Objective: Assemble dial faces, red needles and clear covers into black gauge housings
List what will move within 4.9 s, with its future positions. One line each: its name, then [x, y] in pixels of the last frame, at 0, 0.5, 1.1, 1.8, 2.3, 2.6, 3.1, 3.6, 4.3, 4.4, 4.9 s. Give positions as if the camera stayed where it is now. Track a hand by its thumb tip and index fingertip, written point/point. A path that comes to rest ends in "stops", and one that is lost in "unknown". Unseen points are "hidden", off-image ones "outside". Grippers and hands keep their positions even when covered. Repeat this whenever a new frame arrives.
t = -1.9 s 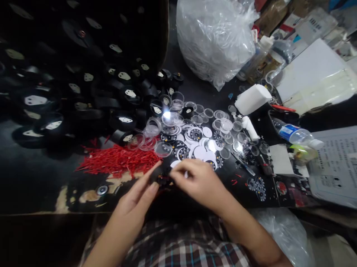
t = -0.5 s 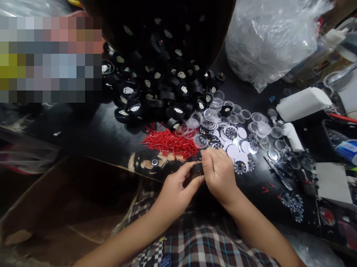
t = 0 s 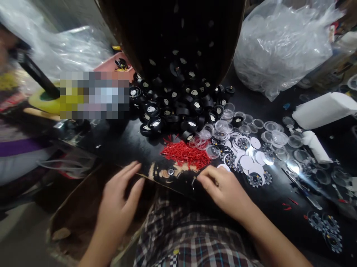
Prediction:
black gauge housing: [187, 136] [180, 132] [201, 176] [200, 166] [206, 176] [201, 173] [208, 170] [211, 173] [189, 173] [186, 170] [191, 168]
black printed dial face: hidden hidden [230, 170] [217, 173] [220, 175] [222, 171] [217, 174] [214, 175] [190, 172] [188, 169] [192, 168]
left hand: [143, 180]/[141, 165] [174, 137]/[174, 130] [195, 166]/[201, 167] [194, 165]/[199, 157] [203, 170]/[204, 172] [194, 160]/[208, 164] [201, 164]/[208, 162] [207, 173]/[210, 164] [190, 172]/[189, 164] [188, 170]/[187, 163] [193, 167]/[193, 160]
right hand: [202, 175]/[204, 184] [205, 183]/[207, 193] [224, 174]/[223, 163] [225, 171]/[216, 169] [216, 181]/[214, 175] [225, 172]/[216, 165] [224, 170]/[211, 161] [219, 169]/[220, 168] [207, 161]/[207, 164] [204, 159]/[206, 160] [208, 166]/[207, 167]

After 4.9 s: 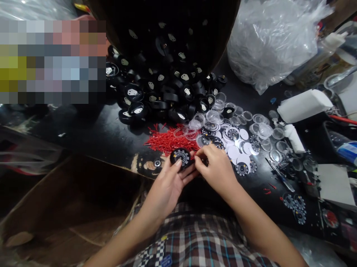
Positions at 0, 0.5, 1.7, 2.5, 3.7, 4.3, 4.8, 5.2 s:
black gauge housing: [180, 159] [181, 162] [198, 160] [199, 162] [203, 172] hidden hidden hidden
black gauge housing: [138, 111] [138, 111] [138, 111] [138, 111] [138, 111] [138, 111] [169, 134] [180, 164]
black printed dial face: [181, 158] [182, 162] hidden [200, 161] hidden hidden hidden hidden
red gauge needle: [194, 156] [198, 163] hidden [200, 162] hidden hidden hidden hidden
left hand: [182, 157]/[183, 150] [187, 158]/[186, 150] [200, 166]/[199, 158] [197, 159]/[198, 152] [210, 178]/[209, 165] [117, 150]/[110, 133] [169, 141]/[156, 117] [186, 163]/[187, 150]
right hand: [198, 156]/[197, 158] [201, 165]/[203, 168] [205, 167]/[212, 178] [243, 136]/[238, 137] [210, 153]/[210, 170] [183, 171]/[184, 178] [188, 165]/[185, 150] [229, 155]/[230, 144]

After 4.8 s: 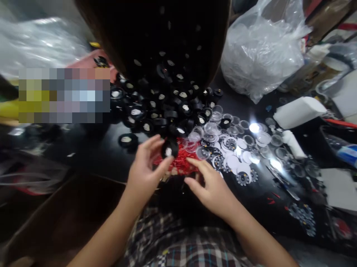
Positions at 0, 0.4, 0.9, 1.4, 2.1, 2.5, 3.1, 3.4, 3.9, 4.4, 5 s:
black gauge housing: [170, 150] [181, 179] [192, 168] [190, 171] [189, 173] [196, 172] [201, 173] [203, 175] [189, 187] [184, 175] [185, 174]
black printed dial face: hidden hidden [208, 167] [213, 172] [207, 172] [216, 164] [203, 175] [205, 176] [190, 187] [185, 174] [186, 174]
left hand: [169, 157]/[157, 135] [186, 177]/[187, 163] [184, 162]/[197, 161] [183, 167]/[191, 162] [181, 172]/[190, 163] [188, 171]/[195, 163] [199, 174]/[201, 165] [199, 177]/[201, 166] [192, 190]/[192, 177] [184, 174]/[185, 169] [186, 173]/[189, 169]
right hand: [188, 179]/[185, 164] [228, 165]/[229, 154] [218, 166]/[211, 164] [216, 172]/[212, 163] [208, 174]/[209, 168] [223, 159]/[224, 161] [208, 169]/[206, 167] [208, 169]/[210, 168] [205, 184]/[201, 182] [198, 173]/[199, 176] [200, 173]/[200, 176]

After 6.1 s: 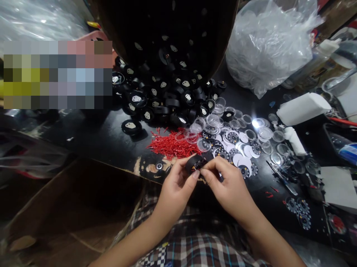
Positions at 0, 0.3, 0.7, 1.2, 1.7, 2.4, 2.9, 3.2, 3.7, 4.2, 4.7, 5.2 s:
black gauge housing: [196, 163] [194, 168] [195, 162] [202, 165] [201, 164] [183, 158] [191, 170] [191, 173] hidden hidden hidden hidden
black gauge housing: [132, 127] [132, 127] [132, 127] [132, 127] [132, 127] [132, 127] [132, 127] [132, 127] [132, 127] [149, 152] [189, 158] [200, 165]
black printed dial face: [197, 165] [197, 164] [196, 162] hidden hidden [184, 157] hidden hidden hidden hidden hidden hidden
black printed dial face: hidden hidden hidden hidden hidden hidden hidden hidden hidden [223, 155] [214, 161] [202, 167]
clear round cover: hidden hidden hidden [205, 144] [205, 144] [190, 143] hidden hidden hidden hidden hidden hidden
left hand: [198, 170]/[197, 162] [194, 174]/[195, 164] [196, 168]/[196, 154] [202, 164]/[205, 166] [200, 164]/[203, 161] [171, 153]/[185, 153] [199, 172]/[199, 160] [200, 176]/[201, 164] [109, 148]/[106, 135] [153, 148]/[150, 145] [184, 154]/[194, 153] [197, 166]/[199, 156]
right hand: [203, 168]/[205, 176] [201, 172]/[205, 183] [203, 167]/[199, 165] [207, 165]/[204, 166] [207, 167]/[205, 170] [195, 150]/[191, 141] [191, 149]/[197, 163] [193, 151]/[195, 167] [170, 174]/[173, 181] [223, 159]/[225, 149] [215, 155]/[212, 154] [204, 159]/[209, 161]

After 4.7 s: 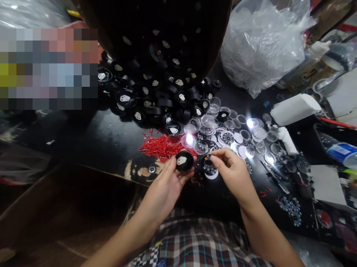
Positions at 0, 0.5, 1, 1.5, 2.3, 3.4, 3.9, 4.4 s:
black gauge housing: [184, 161] [194, 167] [191, 172] [164, 171] [169, 162] [187, 168] [175, 158] [172, 168]
black printed dial face: [209, 164] [197, 170] [193, 172] [165, 174] [170, 161] [188, 165] [176, 158] [172, 168]
red gauge needle: hidden hidden hidden [187, 164] [184, 167] [191, 171] [264, 192] hidden
left hand: [178, 157]/[188, 155] [191, 169]/[194, 158] [193, 174]/[193, 163] [167, 176]/[166, 161] [174, 163]/[172, 152] [182, 168]/[180, 161] [174, 157]/[175, 152] [169, 167]/[172, 159]
right hand: [210, 157]/[207, 157] [199, 162]/[204, 164] [200, 171]/[198, 164] [194, 164]/[192, 165] [189, 168]/[190, 174] [193, 171]/[193, 179] [261, 181]/[267, 192] [190, 163]/[192, 166]

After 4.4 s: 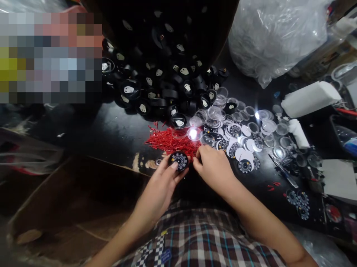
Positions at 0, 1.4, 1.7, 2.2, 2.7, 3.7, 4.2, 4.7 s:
black gauge housing: [178, 161] [181, 160] [184, 158] [184, 156] [191, 156] [190, 160] [194, 160] [195, 155]
black printed dial face: [179, 160] [181, 160] [185, 158] [185, 155] [192, 155] [191, 158] [193, 157] [195, 155]
left hand: [177, 160]/[179, 151] [181, 160]/[182, 150] [184, 158]/[184, 148] [184, 156]/[185, 147] [193, 159]/[192, 146] [192, 166]/[193, 151] [192, 159]/[192, 149] [188, 152]/[194, 151]
right hand: [196, 156]/[198, 159] [201, 159]/[202, 163] [201, 158]/[202, 162] [200, 158]/[201, 161] [198, 161]/[198, 165] [199, 163]/[197, 165] [203, 151]/[202, 155] [217, 115]/[216, 108]

